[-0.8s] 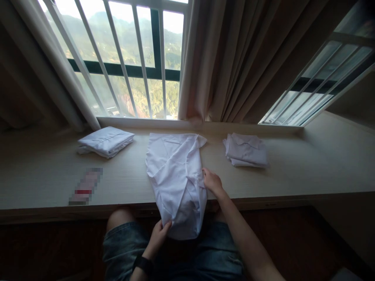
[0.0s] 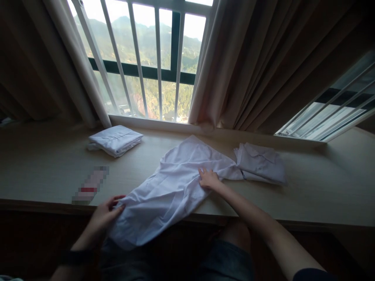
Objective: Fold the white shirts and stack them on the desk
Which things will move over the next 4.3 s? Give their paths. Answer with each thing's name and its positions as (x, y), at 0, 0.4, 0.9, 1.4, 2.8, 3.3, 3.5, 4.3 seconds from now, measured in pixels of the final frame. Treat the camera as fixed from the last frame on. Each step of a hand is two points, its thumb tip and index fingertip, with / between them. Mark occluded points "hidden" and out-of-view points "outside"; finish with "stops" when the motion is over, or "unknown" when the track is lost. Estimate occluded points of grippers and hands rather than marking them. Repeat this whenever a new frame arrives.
white collared shirt: (171, 190) (183, 182) (187, 180) (190, 182) (185, 182) stops
left hand: (126, 204)/(127, 198) (138, 154)/(142, 151) (186, 194)/(187, 187) (180, 195)/(181, 193) (178, 192)/(175, 186) (179, 191)/(177, 183) (178, 190)/(175, 182) (171, 187)/(163, 191)
right hand: (201, 180)/(199, 169) (205, 204)/(204, 188) (248, 233)/(243, 211) (275, 246)/(267, 236) (258, 223)/(260, 216) (260, 221)/(260, 218) (261, 223)/(259, 218) (255, 222)/(254, 223)

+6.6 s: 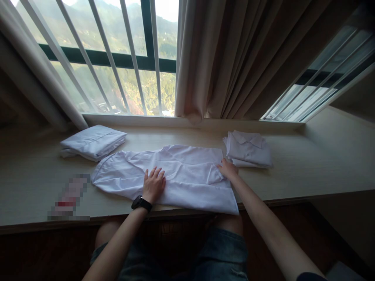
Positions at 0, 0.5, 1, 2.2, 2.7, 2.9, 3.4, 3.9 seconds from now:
white collared shirt: (171, 177) (171, 176) (171, 175) (172, 185) stops
left hand: (165, 178)/(166, 172) (180, 184)/(181, 175) (181, 185)/(183, 176) (169, 173)/(172, 171) (156, 161)/(159, 162) (155, 163)/(157, 161) (148, 169)/(151, 162) (136, 163)/(139, 159)
right hand: (217, 165)/(220, 164) (213, 153)/(209, 147) (223, 152)/(220, 152) (199, 193)/(198, 181) stops

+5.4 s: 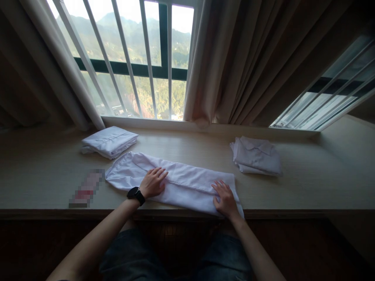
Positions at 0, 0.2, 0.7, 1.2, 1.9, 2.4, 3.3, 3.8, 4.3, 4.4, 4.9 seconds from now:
white collared shirt: (176, 183) (177, 184) (173, 183) (176, 187) (174, 188) (169, 186) (165, 185) (168, 186) (152, 184) stops
left hand: (165, 184)/(170, 174) (174, 187)/(179, 178) (175, 187)/(178, 177) (161, 171)/(160, 164) (179, 179)/(181, 169) (178, 181)/(179, 172) (174, 187)/(174, 177) (173, 187)/(175, 177) (172, 187)/(173, 177) (171, 187)/(173, 177) (164, 185)/(168, 176)
right hand: (216, 196)/(212, 186) (227, 195)/(219, 185) (219, 188)/(217, 178) (209, 188)/(209, 179) (209, 187)/(209, 178) (241, 187)/(240, 187) (233, 192)/(240, 196) (233, 188)/(231, 190) (181, 179)/(185, 174) (173, 182)/(177, 177) (171, 178)/(172, 176)

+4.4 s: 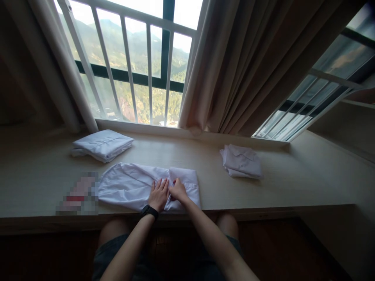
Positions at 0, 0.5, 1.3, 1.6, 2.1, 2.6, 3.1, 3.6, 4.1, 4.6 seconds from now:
white collared shirt: (150, 188) (151, 189) (151, 188) (151, 189) (150, 189) (158, 193) (162, 195) stops
left hand: (169, 190)/(170, 181) (162, 188)/(166, 180) (175, 185)/(171, 176) (175, 185)/(176, 178) (167, 186)/(170, 183) (117, 207)/(106, 208) (120, 201)/(114, 201) (115, 203)/(106, 201) (117, 202)/(114, 200) (122, 197)/(119, 192)
right hand: (171, 185)/(175, 181) (169, 182)/(170, 180) (184, 192)/(185, 183) (184, 192)/(185, 183) (179, 196)/(179, 186) (191, 198)/(190, 190) (176, 193)/(176, 184) (182, 213)/(177, 195) (193, 190)/(188, 187) (170, 213)/(168, 197)

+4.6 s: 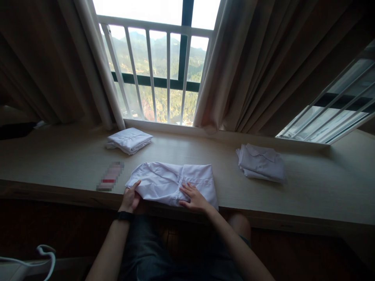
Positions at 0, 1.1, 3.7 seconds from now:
white collared shirt: (173, 184) (173, 185) (200, 185)
left hand: (141, 181)/(139, 177) (143, 180)/(144, 176) (195, 184)/(197, 181)
right hand: (180, 201)/(179, 187) (188, 181)/(189, 176) (198, 203)/(194, 200)

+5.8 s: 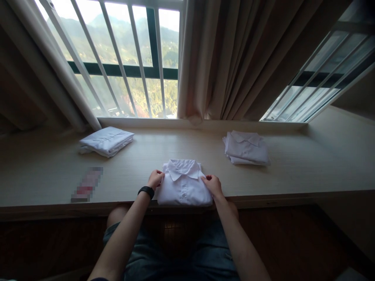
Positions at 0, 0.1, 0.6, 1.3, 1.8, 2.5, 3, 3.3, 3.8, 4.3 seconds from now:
left hand: (168, 172)/(164, 174) (167, 175)/(163, 174) (167, 178)/(165, 174) (169, 178)/(164, 176) (169, 184)/(166, 174) (168, 184)/(165, 180) (169, 180)/(166, 180) (167, 175)/(167, 179) (180, 179)/(179, 169) (171, 167)/(166, 162)
right hand: (201, 177)/(204, 177) (201, 176)/(203, 177) (202, 180)/(203, 180) (200, 178)/(202, 178) (201, 180)/(203, 182) (202, 184)/(205, 184) (200, 181)/(202, 176) (196, 180)/(197, 175) (185, 175)/(187, 167) (194, 170)/(196, 164)

